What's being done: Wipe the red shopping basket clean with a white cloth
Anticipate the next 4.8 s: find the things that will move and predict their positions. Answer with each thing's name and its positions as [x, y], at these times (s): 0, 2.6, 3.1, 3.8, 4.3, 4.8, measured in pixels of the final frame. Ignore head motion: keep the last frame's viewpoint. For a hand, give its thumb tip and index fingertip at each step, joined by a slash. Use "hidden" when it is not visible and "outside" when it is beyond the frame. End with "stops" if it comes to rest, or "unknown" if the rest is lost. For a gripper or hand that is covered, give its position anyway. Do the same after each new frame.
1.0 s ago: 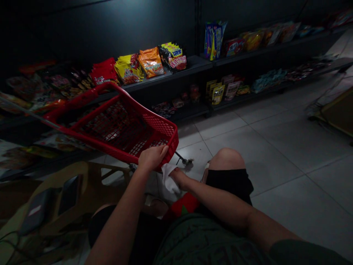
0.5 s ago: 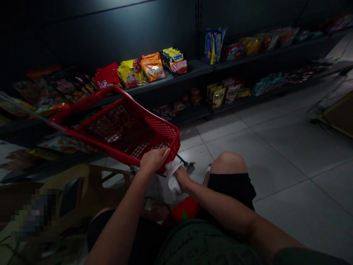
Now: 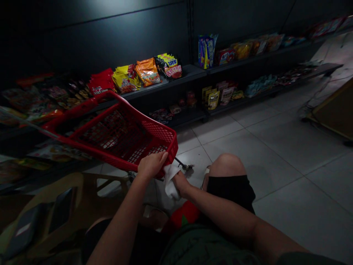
red shopping basket cart: [122, 135] [118, 138] [119, 140] [113, 146] stops
white cloth: [171, 181] [171, 172] [173, 171] [177, 175] [177, 174] [177, 172]
left hand: [167, 154]/[165, 157] [163, 154]/[161, 160] [162, 158]/[160, 164] [156, 166]/[153, 172] [152, 169]/[150, 176] [151, 173]/[148, 181]
right hand: [166, 169]/[164, 170] [167, 162]/[167, 163] [174, 155]/[172, 157] [175, 162]/[171, 168] [173, 162]/[172, 163] [174, 165]/[172, 164]

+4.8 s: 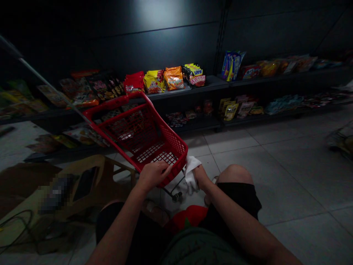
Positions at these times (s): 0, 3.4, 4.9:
red shopping basket cart: [143, 138] [146, 138] [158, 140]
white cloth: [191, 173] [190, 166] [182, 158]
left hand: [171, 167]/[166, 174] [171, 168]/[165, 174] [145, 158]/[144, 149]

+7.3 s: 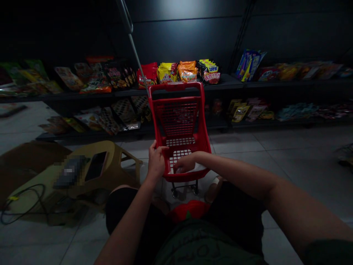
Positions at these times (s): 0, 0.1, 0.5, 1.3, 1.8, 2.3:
red shopping basket cart: [179, 134] [179, 135] [178, 134] [172, 137] [170, 137] [177, 132]
white cloth: [190, 169] [195, 172] [193, 151] [192, 124] [191, 145] [190, 134]
left hand: [161, 153]/[167, 149] [160, 153]/[167, 149] [157, 153]/[163, 149] [186, 169]/[186, 167] [180, 173]/[175, 180] [177, 164]/[172, 172]
right hand: [182, 173]/[175, 175] [183, 173]/[176, 174] [202, 155]/[197, 158] [197, 128]/[193, 124] [190, 152]/[183, 148] [195, 142]/[194, 136]

